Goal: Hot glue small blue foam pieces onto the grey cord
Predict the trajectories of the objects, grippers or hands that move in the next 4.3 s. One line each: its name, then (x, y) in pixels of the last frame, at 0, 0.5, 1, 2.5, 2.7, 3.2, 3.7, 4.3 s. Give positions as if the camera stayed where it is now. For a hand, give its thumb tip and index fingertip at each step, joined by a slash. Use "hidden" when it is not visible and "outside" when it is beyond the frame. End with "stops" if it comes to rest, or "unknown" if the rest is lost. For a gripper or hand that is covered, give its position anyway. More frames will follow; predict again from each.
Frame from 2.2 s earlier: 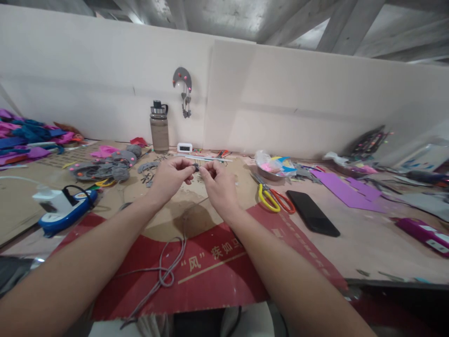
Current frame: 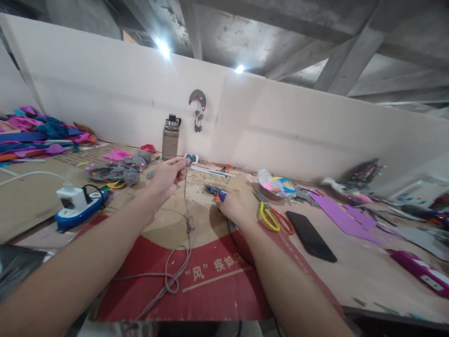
blue hot glue gun: (218, 194) (229, 170) (216, 172) (216, 174) (223, 172) (221, 194) (235, 195) hidden
left hand: (191, 162)/(189, 163) (188, 162)/(186, 165) (190, 164)/(187, 167) (193, 165)/(191, 167) (191, 163)/(188, 164) (194, 167)/(193, 167) (200, 175)/(201, 174) (204, 174)/(202, 176)
right hand: (217, 200)/(223, 201) (224, 185)/(222, 175) (213, 186)/(213, 176) (213, 186)/(213, 177) (219, 184)/(218, 176) (225, 189)/(229, 191) (207, 178)/(209, 178) (208, 177)/(205, 183)

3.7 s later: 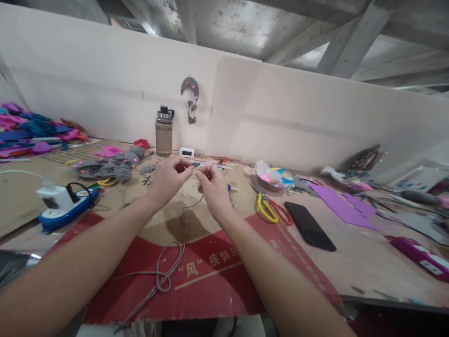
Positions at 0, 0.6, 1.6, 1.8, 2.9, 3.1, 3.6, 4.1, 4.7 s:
grey cord with small foam pieces: (184, 220) (184, 220) (186, 221) (186, 221) (184, 229) (185, 230) (186, 227) (184, 228) (185, 232)
left hand: (192, 168)/(193, 168) (195, 167)/(193, 169) (197, 169)/(194, 173) (198, 171)/(196, 172) (199, 176)/(202, 176) (202, 182)/(202, 182) (199, 176)/(199, 180) (201, 183)/(205, 182) (198, 187)/(201, 189)
right hand: (198, 171)/(201, 172) (199, 170)/(197, 177) (202, 170)/(201, 176) (203, 171)/(201, 172) (205, 178)/(208, 184) (203, 180)/(204, 183) (205, 176)/(203, 178) (207, 180)/(206, 183) (205, 182)/(203, 183)

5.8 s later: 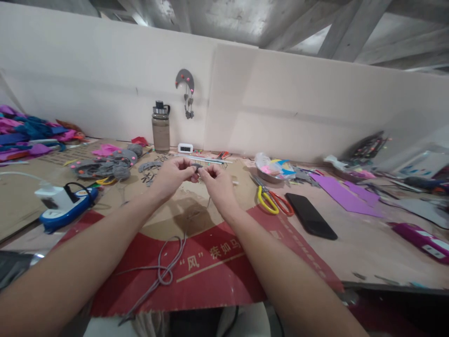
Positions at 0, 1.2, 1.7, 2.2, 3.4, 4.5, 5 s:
blue hot glue gun: hidden hidden (217, 184) hidden (207, 158) (207, 158) (213, 171)
left hand: (198, 169)/(196, 169) (197, 167)/(195, 170) (186, 156)/(184, 158) (184, 155)/(181, 158) (182, 155)/(178, 158) stops
right hand: (201, 168)/(202, 175) (201, 169)/(200, 175) (220, 169)/(222, 174) unknown

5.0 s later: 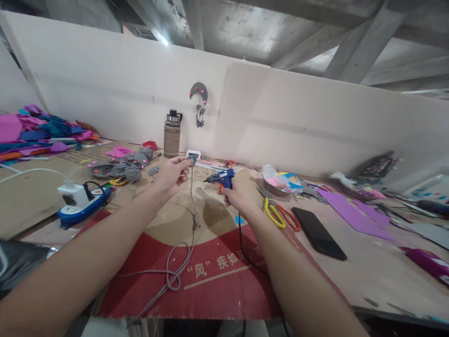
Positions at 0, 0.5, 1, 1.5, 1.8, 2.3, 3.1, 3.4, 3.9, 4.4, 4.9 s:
blue hot glue gun: (223, 179) (222, 181) (222, 184) (220, 188) stops
left hand: (196, 162)/(192, 161) (203, 170)/(201, 169) (210, 172)/(207, 172) (213, 174)/(212, 173) (214, 175)/(213, 173) (213, 172)/(213, 173) (213, 173)/(213, 173) (210, 175)/(210, 176) (213, 176)/(214, 177) (212, 181)/(210, 184) (210, 174)/(207, 177)
right hand: (223, 189)/(224, 189) (209, 175)/(216, 171) (214, 173)/(214, 176) (216, 171)/(216, 176) (216, 172)/(216, 176) (218, 172)/(216, 176) (217, 172)/(213, 179) (214, 174)/(213, 178) (218, 175)/(217, 179) (215, 180)/(214, 182) (214, 179)/(213, 183)

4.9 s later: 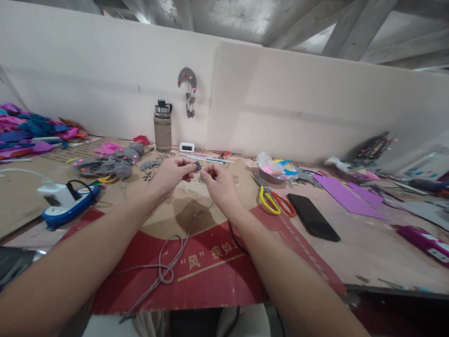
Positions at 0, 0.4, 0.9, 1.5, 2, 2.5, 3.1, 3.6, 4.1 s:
blue hot glue gun: (206, 179) (206, 179) (206, 179) (206, 179) (206, 179) (212, 180) (211, 149) (203, 153) (205, 153)
left hand: (199, 166)/(197, 169) (202, 166)/(202, 168) (202, 170)/(201, 172) (198, 164)/(197, 166) (192, 157)/(192, 158) (187, 153)/(186, 154) (181, 152)/(178, 153) (183, 152)/(181, 152) (183, 153)/(182, 153)
right hand: (204, 170)/(203, 175) (208, 166)/(207, 169) (207, 169)/(207, 173) (206, 169)/(202, 172) (214, 173)/(213, 180) (217, 186)/(220, 188) (214, 167)/(212, 161) (210, 170)/(206, 167) (210, 171)/(206, 168)

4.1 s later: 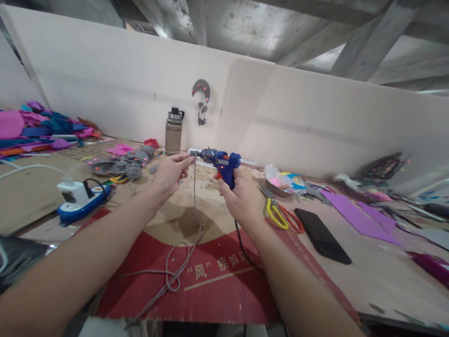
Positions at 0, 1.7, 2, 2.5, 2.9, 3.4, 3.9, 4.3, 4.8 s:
blue hot glue gun: (224, 163) (240, 191) stops
left hand: (197, 159)/(195, 159) (203, 166)/(202, 165) (202, 168)/(203, 166) (208, 168)/(208, 166) (211, 169)/(211, 168) (210, 170)/(211, 170) (210, 170)/(212, 170) (210, 171)/(212, 171) (211, 171)/(212, 174)
right hand: (222, 179)/(218, 175) (226, 175)/(230, 175) (202, 171)/(211, 167) (213, 168)/(211, 170) (214, 167)/(213, 169) (214, 167)/(212, 171) (214, 165)/(211, 173) (213, 166)/(211, 174) (214, 168)/(214, 175)

